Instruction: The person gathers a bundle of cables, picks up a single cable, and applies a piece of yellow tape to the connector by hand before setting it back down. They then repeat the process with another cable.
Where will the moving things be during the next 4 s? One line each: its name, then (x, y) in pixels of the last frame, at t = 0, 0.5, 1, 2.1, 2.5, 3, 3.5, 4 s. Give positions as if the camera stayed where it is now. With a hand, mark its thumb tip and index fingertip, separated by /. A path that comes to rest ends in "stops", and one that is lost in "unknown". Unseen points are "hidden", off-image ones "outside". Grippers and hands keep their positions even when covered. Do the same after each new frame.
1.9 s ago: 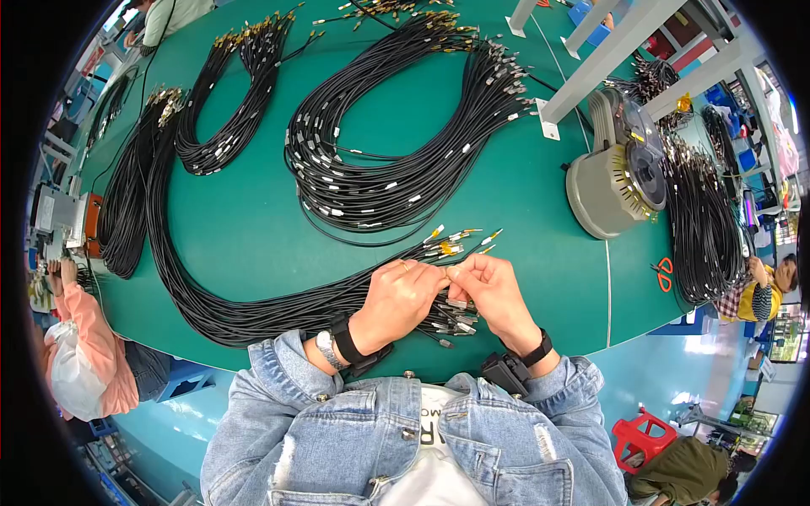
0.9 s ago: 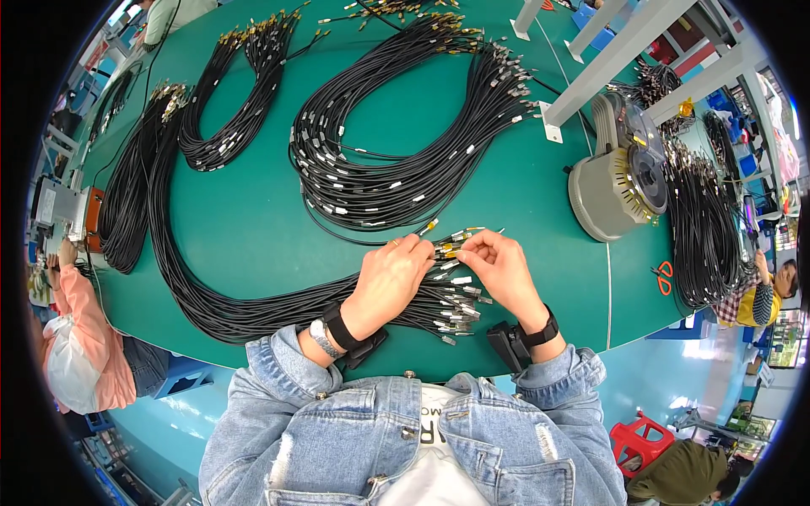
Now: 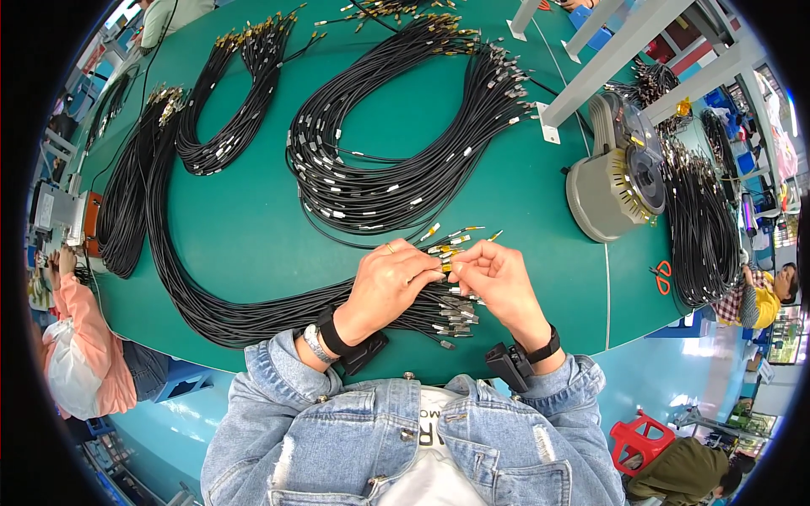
left hand: (436, 277)/(435, 266) (438, 280)/(437, 269) (444, 278)/(445, 269) (431, 259)/(425, 255) (435, 267)/(435, 259) (436, 268)/(437, 259) (438, 273)/(439, 265) (441, 277)/(441, 269)

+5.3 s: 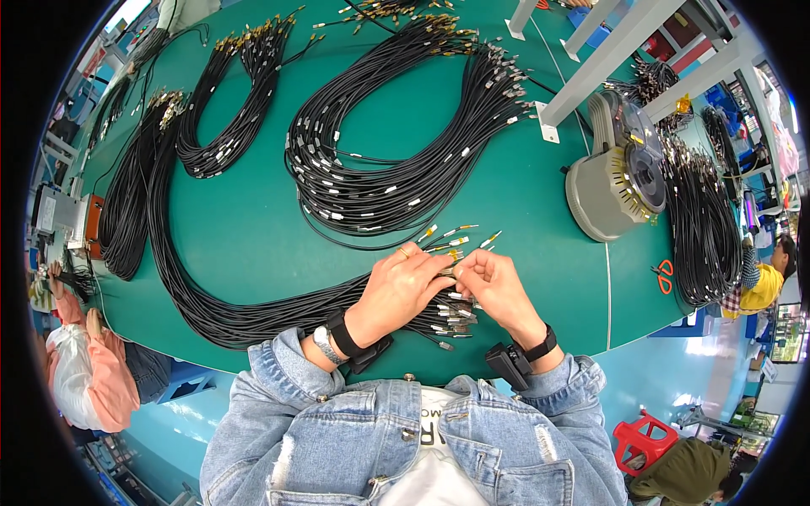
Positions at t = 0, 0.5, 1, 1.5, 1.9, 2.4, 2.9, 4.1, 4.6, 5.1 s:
black cable with metal connector: hidden hidden hidden (454, 239) (466, 251) (470, 254) (470, 252) hidden hidden hidden
left hand: (444, 275)/(441, 267) (442, 279)/(438, 273) (443, 275)/(441, 266) (443, 249)/(441, 236) (457, 258)/(454, 248) (464, 261)/(463, 252) (429, 242)/(428, 230) (437, 274)/(435, 263) (437, 278)/(439, 266) (441, 277)/(443, 265)
right hand: (456, 270)/(454, 276) (456, 269)/(453, 276) (462, 259)/(457, 263) (473, 231)/(466, 229) (483, 247)/(478, 252) (480, 251)/(478, 258) (484, 249)/(478, 259) (456, 259)/(453, 262) (457, 259)/(454, 262) (458, 262)/(456, 270)

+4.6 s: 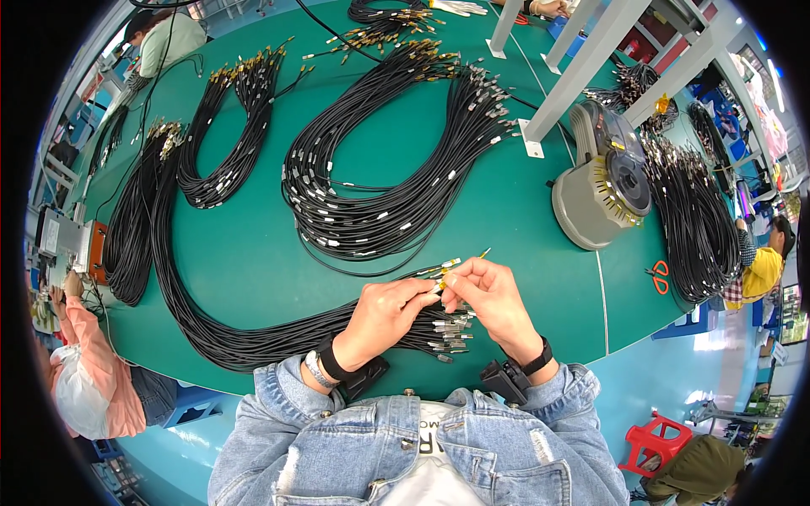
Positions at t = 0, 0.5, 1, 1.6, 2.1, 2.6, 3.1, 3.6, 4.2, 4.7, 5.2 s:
black cable with metal connector: (438, 287) (444, 285) (450, 289) (459, 296) (440, 247) (447, 242) stops
left hand: (432, 297)/(432, 285) (435, 295)/(436, 284) (439, 298)/(441, 287) (441, 299)/(441, 287) (421, 273)/(420, 264) (420, 278)/(420, 264) (420, 271)/(424, 253) (443, 272)/(443, 264) (442, 273)/(441, 268) (436, 269)/(437, 260) (438, 269)/(437, 262)
right hand: (448, 277)/(446, 281) (450, 281)/(449, 288) (451, 288)/(450, 295) (459, 291)/(456, 302) (472, 273)/(468, 280) (455, 260)/(449, 262) (457, 249)/(448, 251) (465, 258)/(459, 266) (459, 261)/(454, 269) stops

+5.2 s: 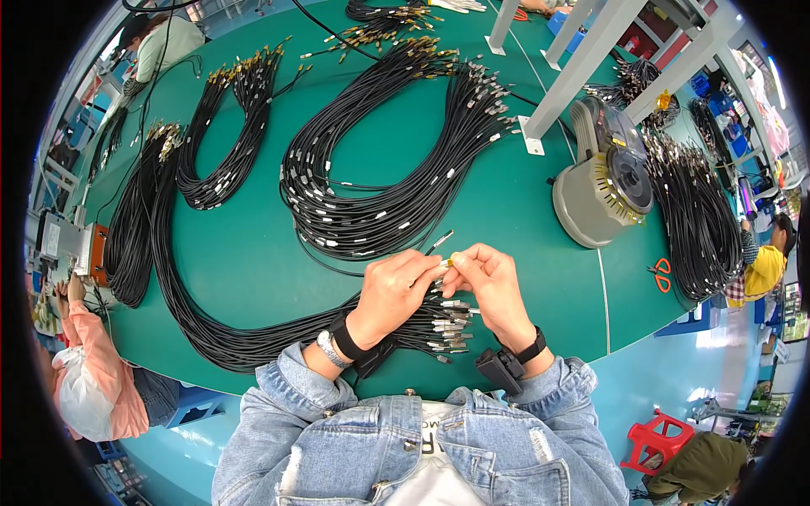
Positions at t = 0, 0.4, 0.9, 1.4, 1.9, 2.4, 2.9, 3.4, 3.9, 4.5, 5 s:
black cable with metal connector: (445, 263) (447, 264) (446, 260) (446, 257) (425, 231) hidden hidden hidden hidden hidden hidden
left hand: (437, 269)/(436, 262) (440, 270)/(440, 262) (440, 266)/(441, 255) (435, 261)/(437, 250) (401, 249)/(406, 232) (421, 281)/(416, 279) (421, 286)/(418, 278) stops
right hand: (457, 254)/(453, 267) (455, 259)/(453, 269) (460, 256)/(449, 263) (459, 252)/(447, 259) (437, 278)/(435, 271) (449, 283)/(446, 260) (439, 274)/(432, 273) (439, 272)/(434, 273) (441, 271)/(439, 278) stops

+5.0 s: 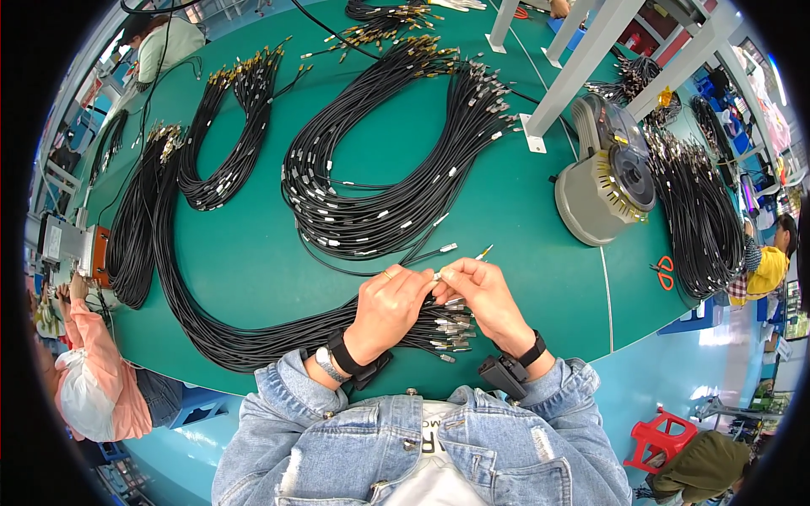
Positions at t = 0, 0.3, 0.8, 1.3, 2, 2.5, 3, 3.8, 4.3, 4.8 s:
black cable with metal connector: (437, 277) (438, 278) (438, 285) (403, 227) hidden hidden hidden hidden hidden hidden
left hand: (428, 285)/(426, 278) (430, 289)/(429, 280) (431, 289)/(431, 282) (402, 253)/(401, 243) (429, 292)/(424, 282) (431, 285)/(428, 279) (435, 288)/(434, 278) (436, 293)/(437, 286) (441, 291)/(438, 282) (446, 296)/(444, 289)
right hand: (445, 271)/(439, 282) (447, 274)/(441, 284) (446, 275)/(439, 285) (464, 273)/(463, 264) (457, 271)/(454, 265) (454, 268)/(447, 269) (451, 274)/(446, 272) (449, 284)/(449, 284) (459, 282)/(456, 289) (458, 286)/(457, 293)

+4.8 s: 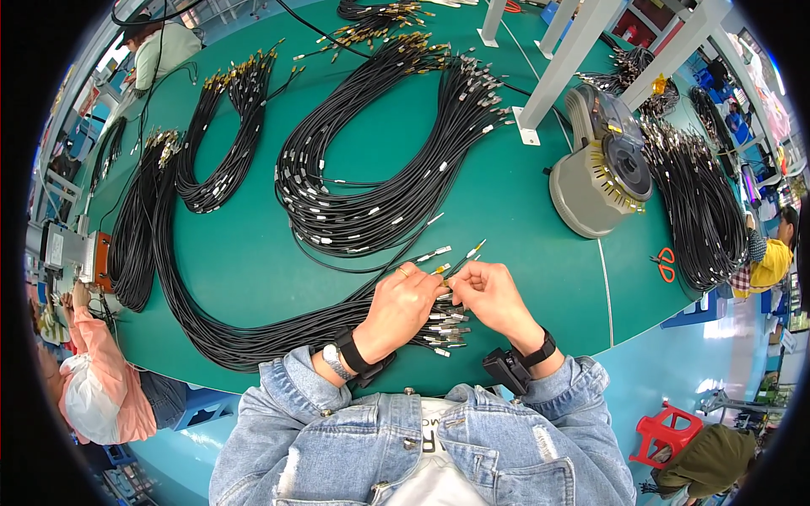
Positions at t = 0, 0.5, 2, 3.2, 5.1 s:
black cable with metal connector: (445, 282) (445, 284) (447, 284) (419, 253) hidden
left hand: (440, 291)/(437, 284) (440, 293)/(437, 287) (440, 289)/(437, 285) (401, 258)/(397, 247) (437, 295)/(433, 292)

